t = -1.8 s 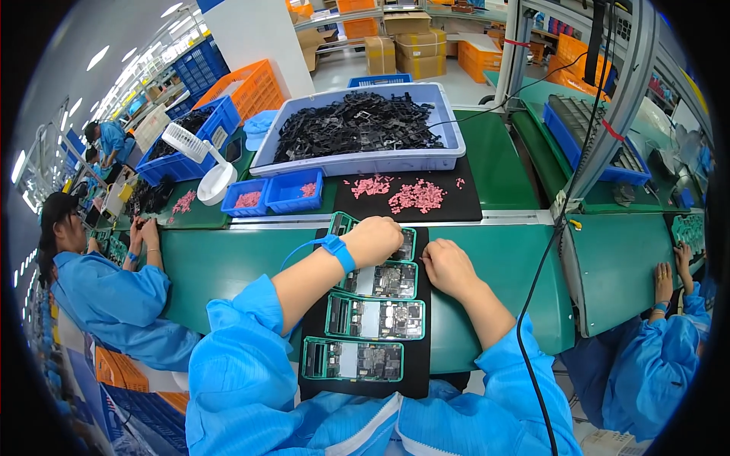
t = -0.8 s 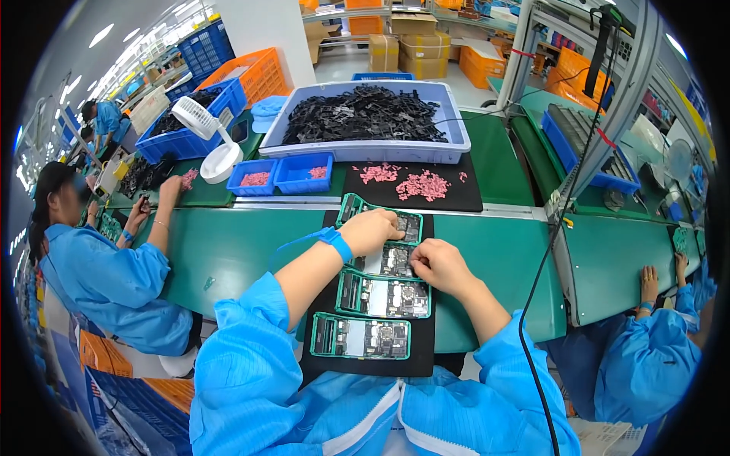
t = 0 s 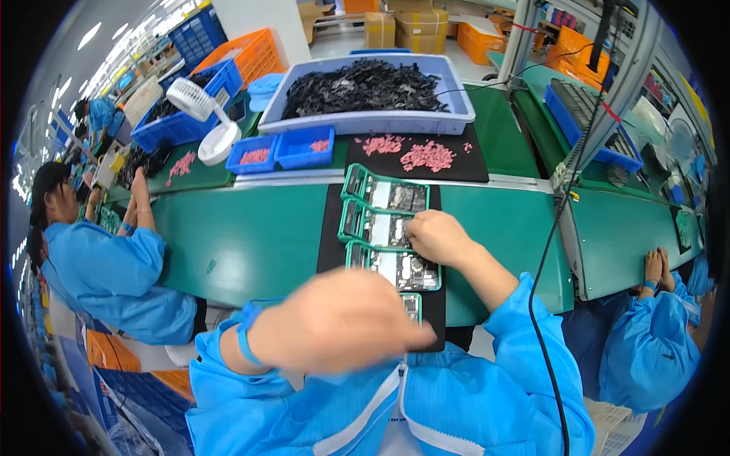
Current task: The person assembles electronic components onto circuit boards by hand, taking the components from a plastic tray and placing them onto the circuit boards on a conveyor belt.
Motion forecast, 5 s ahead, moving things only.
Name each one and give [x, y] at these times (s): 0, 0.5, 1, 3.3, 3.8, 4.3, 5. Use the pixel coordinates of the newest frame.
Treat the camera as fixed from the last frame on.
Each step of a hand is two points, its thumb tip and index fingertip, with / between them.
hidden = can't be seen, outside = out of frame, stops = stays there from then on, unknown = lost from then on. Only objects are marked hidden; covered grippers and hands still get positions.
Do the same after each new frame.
black tray with four green circuit board housings: [383, 253] [383, 253] [383, 253] [542, 240] [549, 239] stops
left hand: [389, 337]/[416, 329] outside [345, 359]/[322, 316] unknown
right hand: [415, 236]/[417, 235] [439, 244]/[418, 234] [447, 189]/[451, 191] [559, 256]/[583, 260] [379, 190]/[382, 176] [392, 151]/[389, 144] [435, 171]/[430, 165]

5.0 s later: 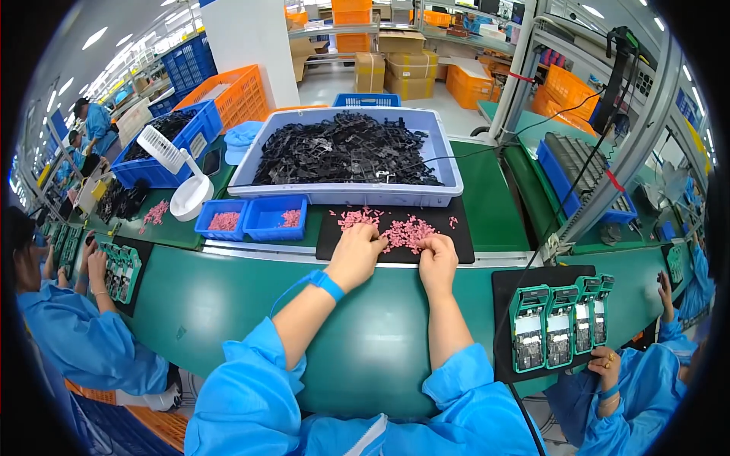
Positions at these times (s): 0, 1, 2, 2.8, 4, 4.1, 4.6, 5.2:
left hand: [377, 251]/[383, 246] [378, 262]/[382, 253] [380, 253]/[378, 253] [374, 255]/[373, 252] [343, 294]/[334, 283] [344, 295]/[334, 286] [346, 301]/[341, 291] [354, 304]/[346, 304]
right hand: [427, 249]/[422, 243] [395, 258]/[394, 252] [403, 259]/[398, 255] [390, 257]/[396, 253] [338, 271]/[340, 268] [339, 269]/[340, 267] [348, 279]/[352, 274] [363, 294]/[366, 292]

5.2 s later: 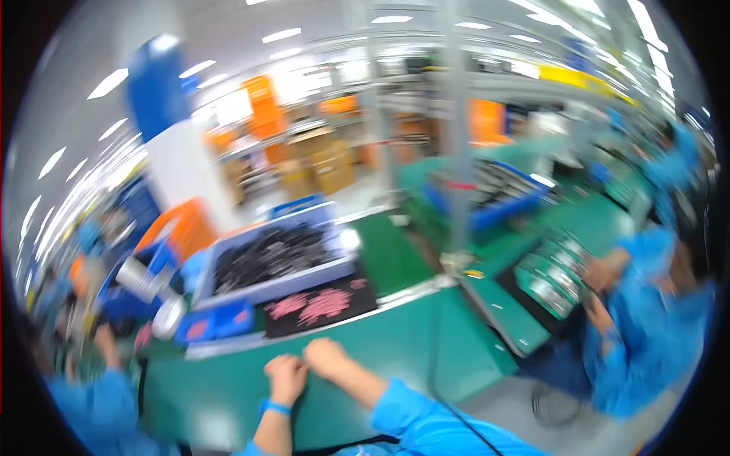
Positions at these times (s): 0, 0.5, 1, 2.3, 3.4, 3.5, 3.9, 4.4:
left hand: [309, 367]/[303, 368] [330, 364]/[326, 363] [322, 366]/[321, 367] [309, 361]/[306, 362] [315, 365]/[313, 365] stops
right hand: [315, 359]/[318, 357] [340, 354]/[342, 354] [337, 358]/[339, 356] [313, 353]/[315, 355] [319, 350]/[323, 349] stops

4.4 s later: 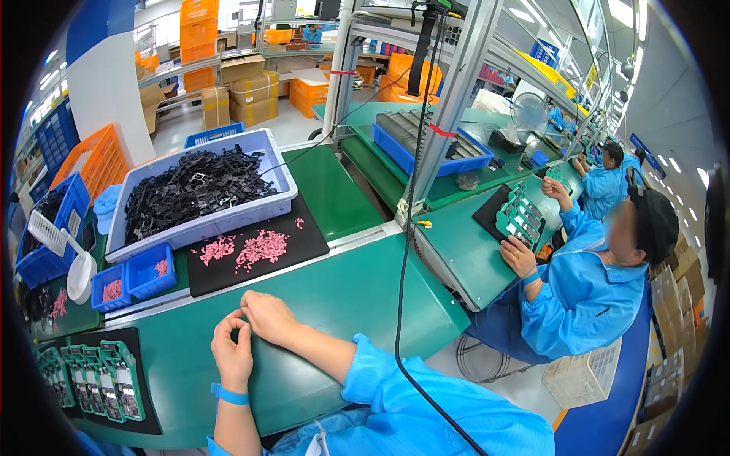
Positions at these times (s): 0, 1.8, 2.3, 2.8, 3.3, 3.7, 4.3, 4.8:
black tray with four green circuit board housings: [109, 381] [109, 381] [109, 381] [109, 381] [120, 375] [175, 396] [264, 371] [264, 367]
left hand: [246, 327]/[244, 328] [246, 334]/[242, 336] [201, 404]/[198, 404] [89, 399]/[90, 401] [91, 375]/[93, 379] [146, 438]/[150, 441] [307, 449]/[309, 446] outside
right hand: [246, 307]/[248, 305] [251, 313]/[249, 303] [258, 307]/[258, 305] [266, 306]/[266, 303] [210, 373]/[211, 372] [238, 344]/[240, 345] [271, 283]/[273, 281] [274, 285]/[270, 282]

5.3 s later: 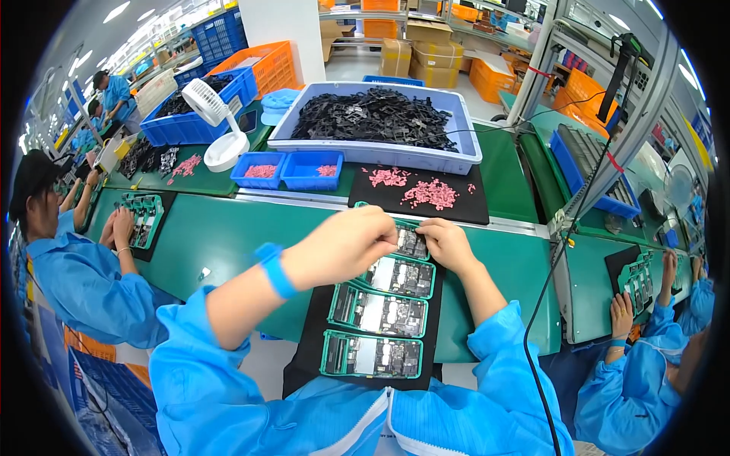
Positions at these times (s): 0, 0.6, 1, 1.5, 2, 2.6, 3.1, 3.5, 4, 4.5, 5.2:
left hand: [388, 249]/[386, 243] [412, 265]/[410, 264] [408, 271]/[406, 268] [385, 245]/[382, 243] [395, 205]/[394, 202] [395, 206]/[394, 203] [401, 203]/[399, 203] [407, 268]/[405, 266] [402, 298]/[400, 297] [400, 304]/[397, 303] [400, 321]/[396, 318]
right hand: [428, 235]/[420, 231] [432, 234]/[426, 227] [432, 234]/[426, 228] [420, 211]/[423, 210] [416, 213]/[418, 209] [432, 219]/[435, 216] [440, 257]/[442, 258] [441, 256]/[442, 257] [443, 264]/[442, 263] [441, 281]/[444, 281] [441, 327]/[443, 327]

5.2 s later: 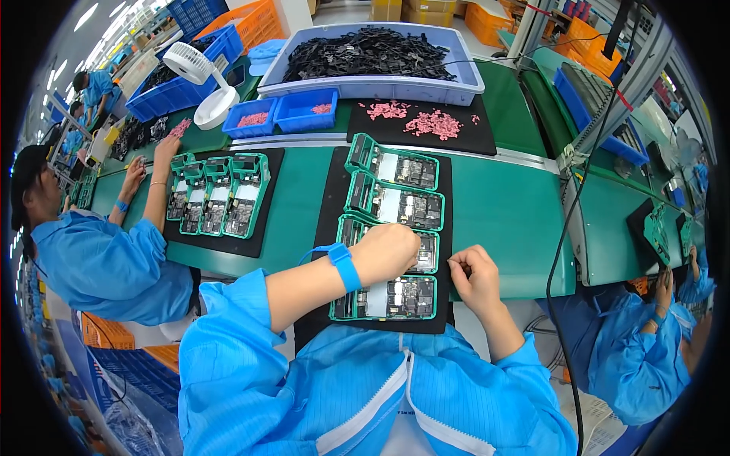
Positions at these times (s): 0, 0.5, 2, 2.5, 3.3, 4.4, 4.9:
left hand: [410, 258]/[405, 255] [413, 256]/[408, 252] [321, 233]/[305, 209] [384, 129]/[385, 125] [399, 120]/[398, 118] [388, 126]/[386, 125] [414, 177]/[409, 175]
right hand: [453, 264]/[456, 263] [452, 261]/[455, 262] [429, 301]/[424, 286] [432, 172]/[432, 171] [418, 121]/[418, 117] [446, 155]/[449, 154] [448, 194]/[449, 191]

